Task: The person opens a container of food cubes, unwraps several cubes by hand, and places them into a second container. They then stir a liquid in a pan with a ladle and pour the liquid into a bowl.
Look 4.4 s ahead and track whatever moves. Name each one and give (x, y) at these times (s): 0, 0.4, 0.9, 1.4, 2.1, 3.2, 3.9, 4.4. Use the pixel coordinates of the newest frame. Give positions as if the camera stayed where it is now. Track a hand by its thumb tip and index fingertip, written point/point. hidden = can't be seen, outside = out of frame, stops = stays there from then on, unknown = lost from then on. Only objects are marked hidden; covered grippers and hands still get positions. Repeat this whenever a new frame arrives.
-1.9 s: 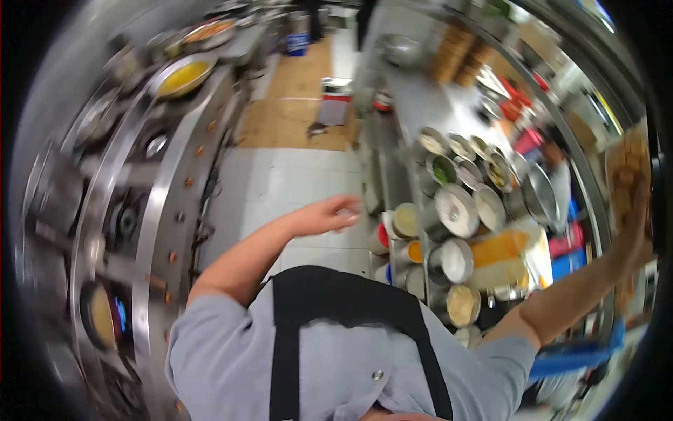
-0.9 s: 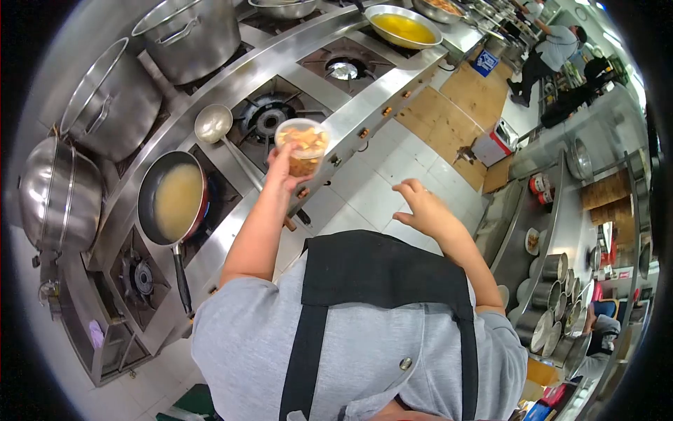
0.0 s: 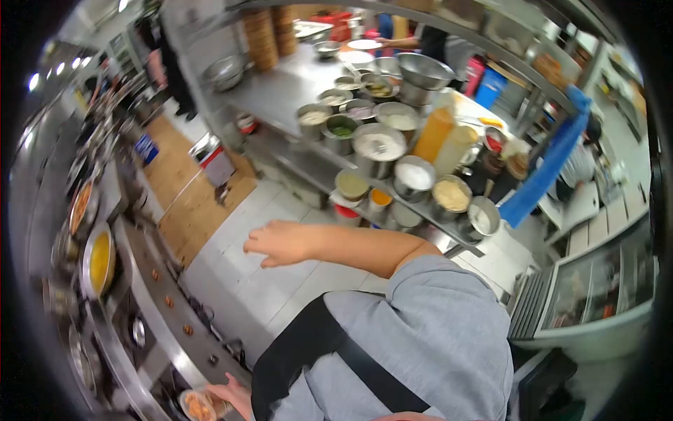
clear plastic tub of yellow wrapped cubes: (554, 66) (554, 66) (555, 62) (512, 62) (216, 330) (185, 379) (153, 345) (147, 356)
translucent round plastic lid: hidden (575, 61) (564, 49) (534, 47) (193, 353) (146, 394) hidden hidden
left hand: (207, 379)/(210, 375) (259, 268)/(259, 263) (305, 238)/(305, 234) (320, 213)/(327, 208) (194, 349)/(207, 310) (175, 400)/(175, 375) (151, 366)/(153, 352) (153, 370)/(152, 366)
right hand: (267, 265)/(252, 250) (494, 65)/(508, 48) (543, 48)/(575, 59) (526, 68)/(563, 70) (250, 346)/(194, 318) (171, 385)/(148, 396) (137, 325)/(145, 338) (138, 345)/(141, 349)

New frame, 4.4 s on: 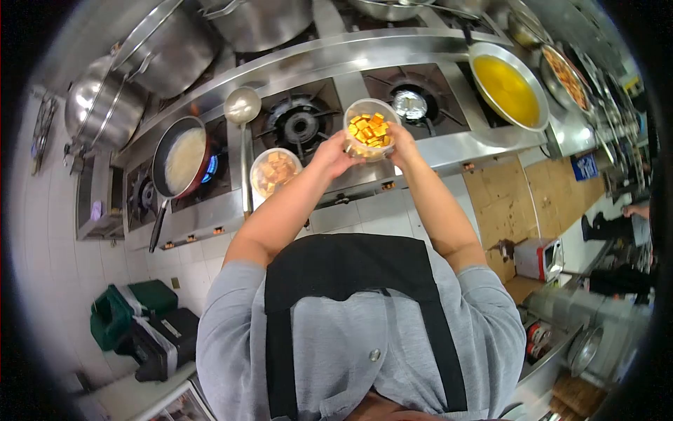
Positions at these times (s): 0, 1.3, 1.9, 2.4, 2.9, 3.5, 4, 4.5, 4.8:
clear plastic tub of yellow wrapped cubes: (370, 129) (347, 119) (360, 117) stops
bouillon cube: hidden hidden hidden (301, 126) (213, 164) (214, 161) (235, 150) (245, 152) (253, 155)
left hand: (346, 132)/(353, 129) (267, 244)/(278, 248) (327, 153)/(332, 140) (297, 129)/(300, 115) (208, 161)/(215, 156) (210, 156)/(217, 154) (227, 145)/(239, 140) (236, 146)/(243, 144) (243, 148)/(255, 145)
right hand: (387, 128)/(383, 123) (367, 133)/(369, 127) (363, 111)/(363, 103) (310, 131)/(311, 120) (217, 173)/(212, 158) (222, 168)/(219, 163) (252, 159)/(249, 151) (246, 145)/(247, 140) (254, 141)/(254, 147)

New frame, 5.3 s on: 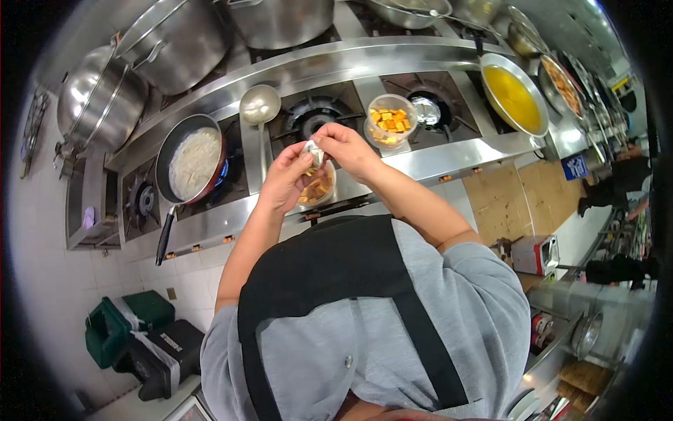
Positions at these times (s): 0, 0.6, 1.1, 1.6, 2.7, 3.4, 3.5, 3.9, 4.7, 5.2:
bouillon cube: (311, 158) (300, 164) (292, 170) hidden hidden hidden hidden hidden hidden hidden
bouillon cube: hidden hidden hidden (337, 122) (289, 153) (283, 156) (280, 158) (278, 166) (291, 167) (292, 181)
left hand: (308, 156)/(313, 145) (294, 155)/(307, 151) (283, 144)/(310, 137) (311, 147)/(311, 133) (290, 160)/(291, 146) (279, 161)/(283, 152) (277, 162)/(278, 152) (278, 174)/(271, 157) (288, 171)/(292, 160) (290, 166)/(296, 156)
right hand: (317, 141)/(314, 144) (383, 101)/(385, 99) (391, 117)/(391, 114) (342, 119)/(342, 114) (296, 154)/(298, 146) (296, 142)/(296, 145) (290, 151)/(291, 149) (290, 160)/(287, 153) (302, 149)/(302, 156) (390, 101)/(392, 100)

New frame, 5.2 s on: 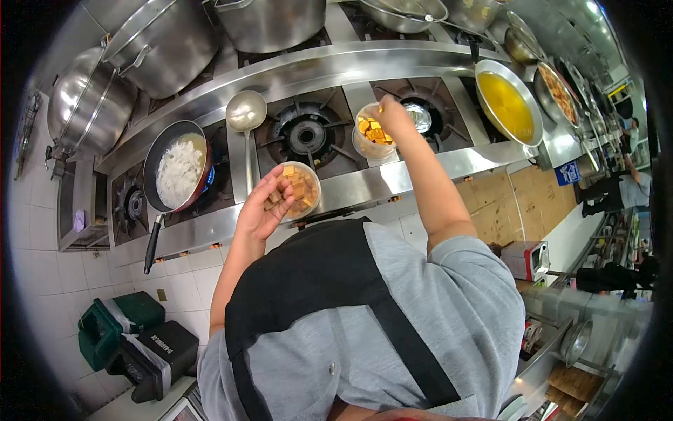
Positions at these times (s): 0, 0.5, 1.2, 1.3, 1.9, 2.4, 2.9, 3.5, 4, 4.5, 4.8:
bouillon cube: hidden hidden (282, 156) (278, 161) (276, 171) (278, 172) (278, 174) (276, 176) (273, 178) (273, 169) (275, 172)
left hand: (272, 182)/(280, 170) (271, 180)/(280, 170) (278, 168)/(278, 160) (273, 170)/(270, 160) (273, 175)/(272, 163) (278, 178)/(272, 172) (280, 185)/(272, 184) (280, 184)/(278, 173) (262, 177)/(271, 174) (272, 179)/(270, 176) (278, 180)/(275, 173)
right hand: (378, 110)/(381, 109) (373, 122)/(374, 119) (289, 157)/(286, 151) (285, 160)/(282, 159) (283, 175)/(276, 165) (289, 170)/(289, 168) (284, 167)/(288, 169) (284, 162)/(287, 164) (285, 162)/(291, 164) (284, 163)/(286, 161) (282, 167)/(285, 169)

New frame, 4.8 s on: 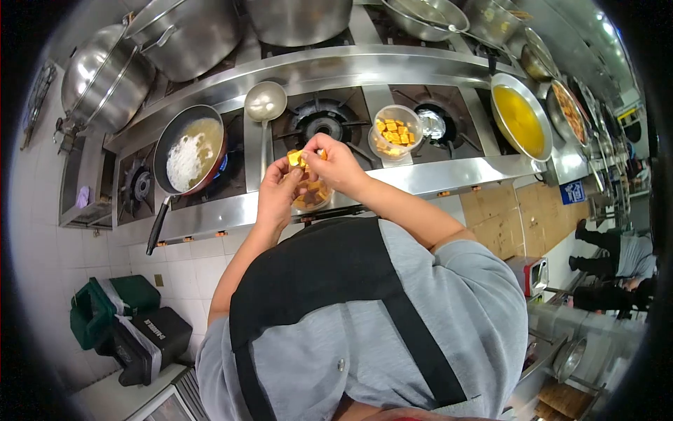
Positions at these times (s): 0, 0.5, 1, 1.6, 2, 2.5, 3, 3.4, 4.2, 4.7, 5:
bouillon cube: (296, 161) (288, 164) (294, 183) (276, 157) hidden hidden hidden hidden hidden hidden hidden
bouillon cube: hidden hidden hidden hidden (365, 133) (380, 129) (361, 124) (356, 134) (340, 150) (331, 146) (336, 149)
left hand: (297, 169)/(294, 163) (284, 165)/(289, 161) (288, 162)/(295, 159) (272, 133)/(280, 135) (361, 126)/(361, 126) (372, 128)/(373, 127) (362, 128)/(356, 129) (350, 134)/(347, 136) (327, 151)/(330, 152) (322, 149)/(322, 147) (328, 154)/(324, 147)
right hand: (304, 157)/(306, 159) (366, 106)/(366, 107) (386, 133)/(391, 130) (385, 122)/(389, 116) (368, 130)/(370, 127) (385, 126)/(386, 123) (370, 134)/(369, 124) (368, 134)/(370, 127) (349, 141)/(346, 146) (343, 140)/(343, 142) (343, 145)/(346, 147)

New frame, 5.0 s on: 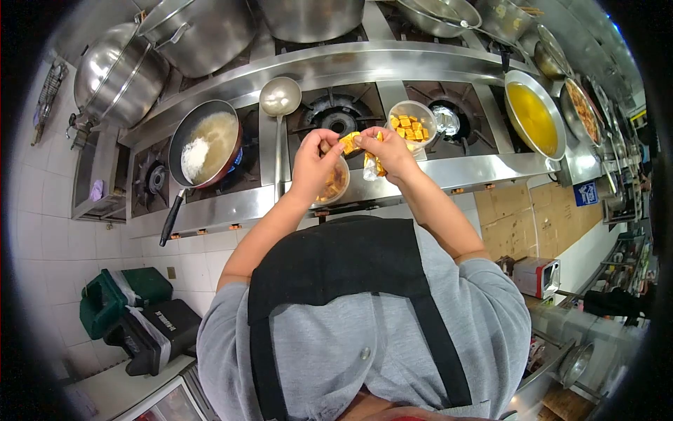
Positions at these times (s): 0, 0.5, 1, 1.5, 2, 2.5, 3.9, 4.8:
bouillon cube: (350, 142) (352, 143) (361, 144) (344, 144) (334, 154) (335, 149) (333, 137) hidden
left hand: (342, 148)/(337, 140) (348, 156)/(340, 145) (353, 159)/(346, 155) (335, 153)/(327, 148) (324, 162)/(322, 157) (336, 162)/(328, 157) (335, 141)/(336, 140) outside
right hand: (357, 138)/(359, 140) (359, 141)/(361, 142) (370, 134)/(371, 136) (351, 139)/(356, 140) (340, 143)/(344, 141) (338, 141)/(342, 138) (338, 126)/(338, 128) (366, 105)/(370, 106)

